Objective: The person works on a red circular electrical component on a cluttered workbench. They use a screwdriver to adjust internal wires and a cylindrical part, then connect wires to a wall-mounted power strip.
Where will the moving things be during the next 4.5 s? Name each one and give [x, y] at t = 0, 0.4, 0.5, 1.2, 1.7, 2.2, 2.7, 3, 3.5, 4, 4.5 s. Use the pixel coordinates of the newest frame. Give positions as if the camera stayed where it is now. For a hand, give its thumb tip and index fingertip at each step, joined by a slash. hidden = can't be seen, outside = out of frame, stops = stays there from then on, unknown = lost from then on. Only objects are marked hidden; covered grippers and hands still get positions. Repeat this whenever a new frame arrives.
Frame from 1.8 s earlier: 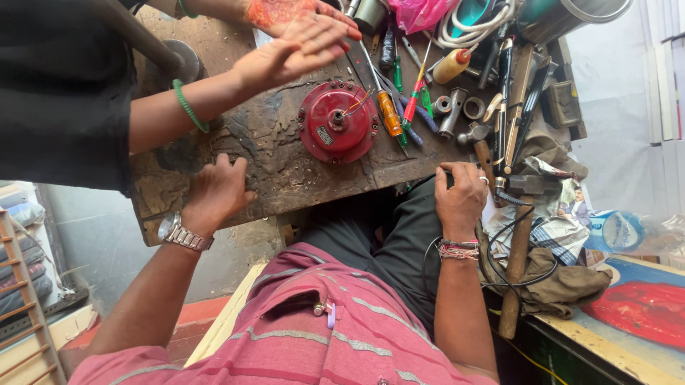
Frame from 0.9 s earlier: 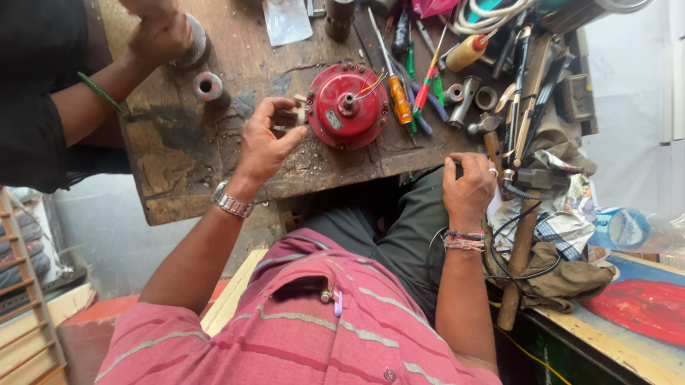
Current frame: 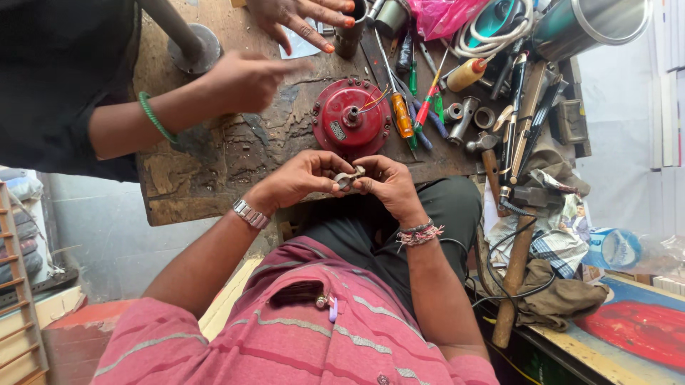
small metal clamp bracket: [348, 178] [352, 176] [355, 165] [351, 144] [359, 121] [356, 121] [354, 118] [342, 121] [340, 120] [287, 134] hidden
left hand: [337, 187]/[351, 171] [341, 179]/[356, 162] [341, 145]/[345, 128] [359, 114]/[342, 109] [354, 118]/[339, 109] [355, 119]/[335, 110] [354, 120]/[341, 110] [338, 136]/[346, 108] [334, 126]/[337, 115] [288, 142]/[287, 131] [364, 148]/[335, 82]
right hand: [356, 181]/[355, 162] [358, 178]/[360, 164] [361, 171]/[364, 159] [361, 150]/[367, 133] [355, 126]/[360, 106] [350, 126]/[357, 108] [350, 126]/[358, 109] [349, 128]/[356, 112] [352, 128]/[359, 105] [353, 127]/[359, 105] [348, 118]/[363, 110]

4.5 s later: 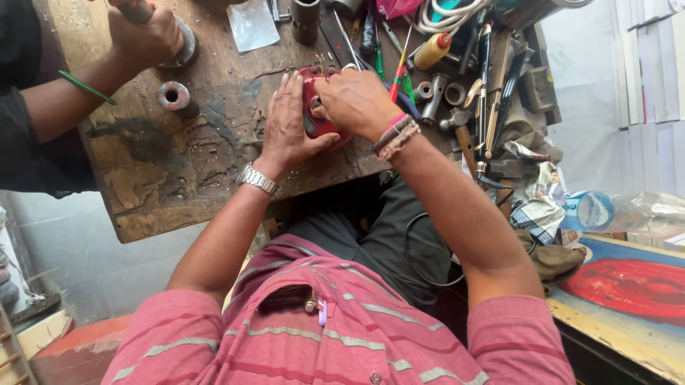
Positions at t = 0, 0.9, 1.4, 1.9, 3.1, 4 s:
small metal clamp bracket: hidden hidden hidden [253, 142] [314, 113] [311, 112]
left hand: [337, 137]/[297, 71] [330, 141]/[298, 79] [330, 139]/[296, 77] [255, 153]/[242, 125] [316, 123]/[307, 100] [319, 117]/[309, 95]
right hand: [315, 108]/[330, 98] [311, 106]/[324, 104] [312, 105]/[324, 103] [347, 125]/[354, 124] [327, 113]/[327, 95] [378, 124]/[387, 110]

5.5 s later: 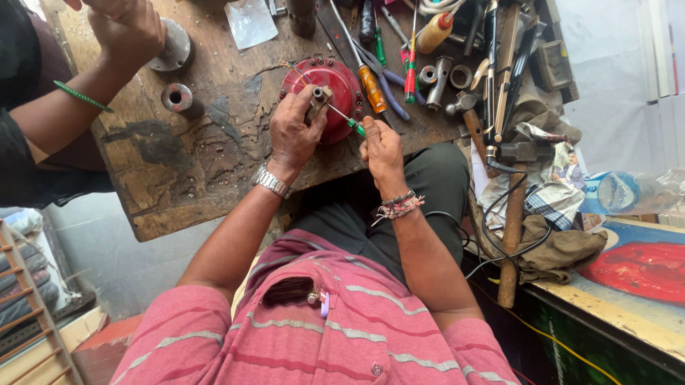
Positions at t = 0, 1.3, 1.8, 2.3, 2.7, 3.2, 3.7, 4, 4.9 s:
small green-handled screwdriver: [352, 124] [345, 112] [347, 118] stops
right hand: [364, 116]/[362, 129] [346, 114]/[351, 113] [349, 120]/[358, 113] [347, 118]/[356, 111] [345, 116]/[353, 108] [344, 116]/[356, 106] [348, 114]/[355, 107] [350, 110]/[356, 114] [343, 117]/[353, 109]

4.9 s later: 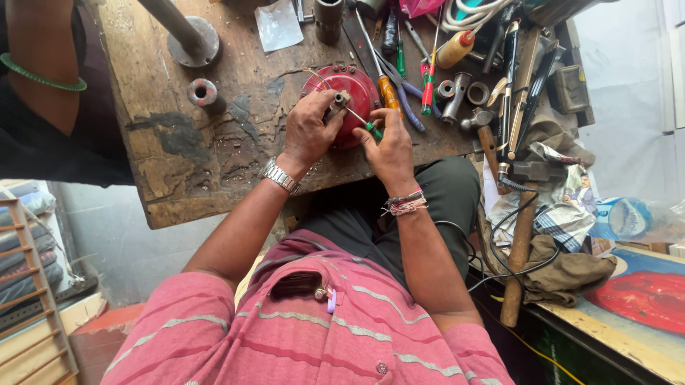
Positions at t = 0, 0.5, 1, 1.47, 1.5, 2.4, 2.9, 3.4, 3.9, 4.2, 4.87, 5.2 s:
red round motor housing: [340, 106] [340, 106] [340, 106] [340, 106] [340, 106] [340, 106] [340, 106] [340, 106] [340, 106] [340, 106] [342, 103] [342, 123]
small green-handled screwdriver: [367, 125] [367, 122] [368, 128] [368, 123] [365, 122] [355, 123] [357, 121] [352, 119] [348, 118] [353, 123] [378, 126] [387, 116]
left hand: [343, 111]/[338, 94] [344, 112]/[339, 95] [345, 114]/[339, 96] [344, 112]/[337, 94] [343, 111]/[337, 94] [343, 111]/[341, 89] [342, 113]/[342, 88] [339, 113]/[339, 91] [338, 113]/[339, 90] [337, 111]/[341, 90] [351, 104]/[335, 93] [356, 136]/[340, 124]
right hand: [361, 124]/[371, 118] [364, 122]/[374, 122] [362, 127]/[374, 123] [361, 124]/[371, 121] [361, 123]/[370, 122] [354, 116]/[351, 114] [352, 116]/[351, 112] [352, 122]/[353, 111] [349, 125]/[349, 110] [348, 117]/[344, 109] [364, 114]/[365, 120] [366, 103]/[359, 107]

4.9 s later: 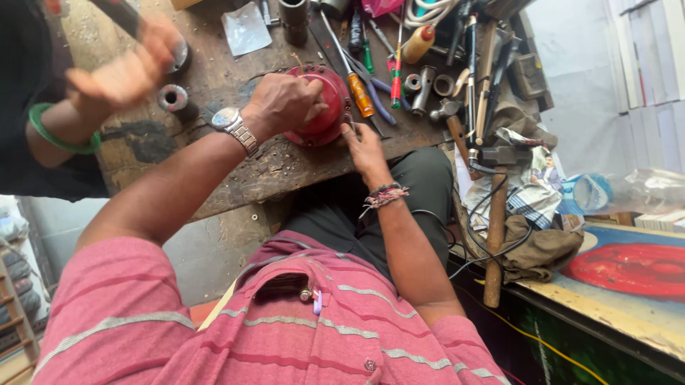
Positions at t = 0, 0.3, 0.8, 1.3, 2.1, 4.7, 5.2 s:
red round motor housing: [314, 105] [312, 122] [328, 117] [306, 89] [309, 112] [312, 104] [312, 104]
small green-handled screwdriver: [351, 125] [358, 114] [375, 164] [390, 207] [374, 213] [363, 153] [361, 166]
left hand: [323, 106]/[307, 95] [329, 136]/[312, 125] [339, 113]/[318, 101] [321, 81]/[297, 70] [326, 110]/[306, 100] outside unknown
right hand: [336, 115]/[338, 121] [336, 102]/[330, 108] [333, 161]/[330, 162] [372, 205]/[371, 206] [357, 210]/[359, 208] [349, 149]/[352, 144] [346, 162]/[349, 156]

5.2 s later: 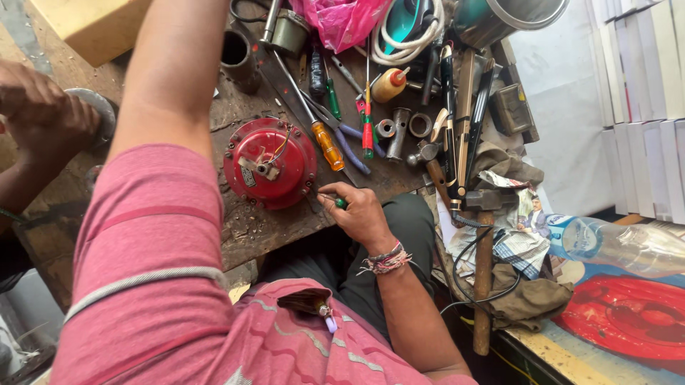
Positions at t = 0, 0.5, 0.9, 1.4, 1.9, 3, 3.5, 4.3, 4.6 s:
small green-handled screwdriver: [336, 201] [352, 182] [370, 172] [354, 178] [351, 178] [367, 180] [350, 171] [328, 159] [328, 159]
white cylindrical capacitor with wires: hidden [316, 16] [323, 151] [327, 161] [321, 165] [300, 195] [292, 197] [280, 199] [282, 203]
right hand: [320, 199]/[322, 191] [335, 175]/[336, 169] [356, 169]/[355, 142] [331, 174]/[327, 153] [334, 177]/[316, 156] [350, 161]/[359, 138] [331, 178]/[331, 170] [337, 163]/[340, 154] [347, 159]/[351, 152]

